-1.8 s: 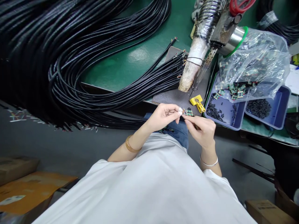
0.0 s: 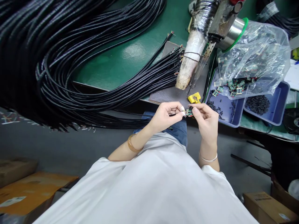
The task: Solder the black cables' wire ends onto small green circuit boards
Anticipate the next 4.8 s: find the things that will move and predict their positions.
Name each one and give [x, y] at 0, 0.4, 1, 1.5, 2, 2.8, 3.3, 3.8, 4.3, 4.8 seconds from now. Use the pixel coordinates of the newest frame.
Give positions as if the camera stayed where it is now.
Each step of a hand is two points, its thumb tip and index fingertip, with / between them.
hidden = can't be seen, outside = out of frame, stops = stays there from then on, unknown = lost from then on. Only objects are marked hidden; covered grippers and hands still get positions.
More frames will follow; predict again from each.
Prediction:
black cable: [173, 113] [173, 112] [173, 112] [174, 102] [177, 98] [176, 99] [176, 98] [176, 97] [176, 102] [175, 102]
small green circuit board: [189, 113] [188, 111] [188, 111] [187, 102] [191, 97] [190, 98] [190, 98] [191, 97] [189, 102] [189, 102]
left hand: [185, 115]/[182, 115] [185, 113]/[182, 116] [184, 114]/[183, 116] [185, 105]/[182, 107] [188, 100]/[184, 101] [186, 101]/[184, 102] [186, 101]/[184, 102] [188, 99]/[186, 101] [187, 105]/[184, 107] [185, 105]/[181, 108]
right hand: [192, 108]/[188, 107] [191, 107]/[187, 106] [190, 106]/[187, 104] [213, 106]/[217, 98] [192, 104]/[191, 105] [191, 104]/[191, 107] [191, 104]/[191, 108] [192, 104]/[192, 106] [193, 103]/[193, 104] [208, 106]/[211, 100]

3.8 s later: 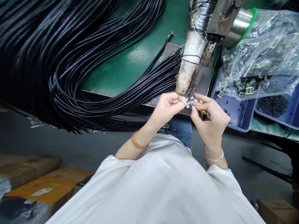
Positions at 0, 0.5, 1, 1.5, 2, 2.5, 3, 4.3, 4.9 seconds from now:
black cable: [176, 101] [176, 107] [176, 107] [177, 102] [177, 104] [176, 103] [176, 103] [170, 113] [170, 119]
small green circuit board: [192, 101] [190, 107] [191, 107] [192, 102] [191, 103] [191, 102] [192, 103] [190, 117] [191, 117]
left hand: [189, 104]/[186, 106] [188, 110]/[185, 111] [186, 109]/[183, 112] [188, 105]/[185, 106] [186, 107]/[185, 108] [187, 106]/[185, 106] [187, 106]/[185, 106] [182, 114]/[182, 115] [183, 120]/[182, 118]
right hand: [194, 109]/[194, 112] [195, 107]/[195, 109] [211, 111]/[214, 104] [193, 108]/[193, 110] [193, 109]/[193, 112] [193, 109]/[192, 113] [192, 108]/[192, 112] [192, 117]/[194, 118] [190, 121]/[190, 109]

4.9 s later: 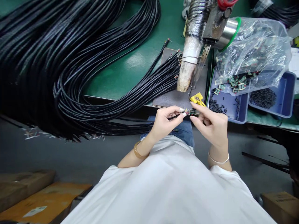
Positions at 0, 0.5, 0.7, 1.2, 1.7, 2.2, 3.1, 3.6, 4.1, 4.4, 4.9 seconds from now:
black cable: [174, 116] [175, 117] [176, 117] [176, 111] [175, 113] [173, 111] [173, 111] [175, 109] [176, 105] stops
small green circuit board: [193, 113] [191, 114] [191, 115] [190, 110] [189, 107] [190, 107] [190, 107] [190, 106] [192, 101] stops
left hand: [186, 116]/[185, 114] [187, 116]/[186, 115] [188, 117]/[185, 116] [187, 112]/[183, 113] [186, 110]/[185, 109] [184, 108]/[184, 108] [186, 107]/[185, 108] [184, 106]/[187, 106] [185, 102]/[188, 102] [185, 101]/[188, 101] [185, 102]/[187, 103]
right hand: [193, 116]/[191, 105] [190, 113]/[190, 115] [189, 114]/[189, 117] [208, 117]/[208, 108] [194, 109]/[195, 110] [198, 115]/[197, 112] [218, 121]/[229, 111] [194, 108]/[196, 112] [194, 105]/[195, 107] [193, 105]/[193, 107] [193, 108]/[193, 110]

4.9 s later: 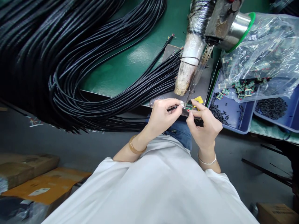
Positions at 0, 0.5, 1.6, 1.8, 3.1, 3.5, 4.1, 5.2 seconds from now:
black cable: [172, 109] [170, 112] [173, 111] [174, 110] [175, 114] [168, 133] [170, 123] [169, 120]
small green circuit board: [189, 106] [186, 109] [187, 108] [187, 106] [192, 116] [182, 134] [185, 124] [187, 114]
left hand: [183, 106]/[185, 107] [182, 108]/[182, 111] [181, 108]/[182, 109] [182, 105]/[184, 107] [185, 115]/[185, 116] [164, 135]/[176, 126] [182, 122]/[176, 123] [179, 119]/[176, 119]
right hand: [191, 113]/[190, 116] [189, 113]/[189, 114] [189, 112]/[188, 114] [190, 110]/[189, 111] [216, 124]/[209, 128] [227, 103]/[229, 105] [232, 105]/[232, 105] [187, 116]/[186, 120]

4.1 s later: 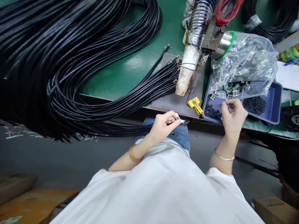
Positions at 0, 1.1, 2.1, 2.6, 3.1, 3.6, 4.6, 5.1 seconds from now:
black cable: [172, 122] [171, 120] [170, 121] [171, 120] [174, 111] [175, 105] stops
small green circuit board: [185, 122] [187, 113] [189, 119] [187, 117] [187, 108] [189, 102] [189, 102] [188, 104]
left hand: [183, 121]/[177, 122] [180, 118]/[177, 119] [181, 123]/[177, 123] [183, 123]/[184, 120] [183, 112]/[181, 111] [186, 106]/[183, 106] [186, 105]/[183, 105] [184, 108]/[182, 107]
right hand: [224, 104]/[224, 104] [188, 115]/[186, 118] [190, 115]/[189, 119] [191, 114]/[189, 112] [201, 113]/[201, 109] [191, 110]/[191, 110] stops

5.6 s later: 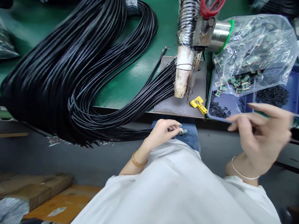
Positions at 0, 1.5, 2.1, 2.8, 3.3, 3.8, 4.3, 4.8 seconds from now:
small green circuit board: hidden [189, 118] [189, 114] [188, 110] [188, 110] [190, 111] [197, 106] [189, 108]
left hand: [181, 129]/[181, 128] [190, 120]/[186, 119] [189, 117]/[184, 118] [188, 119]/[187, 118] [188, 120]/[189, 119] [188, 120]/[191, 120] [187, 116]/[186, 116] [186, 109]/[184, 113]

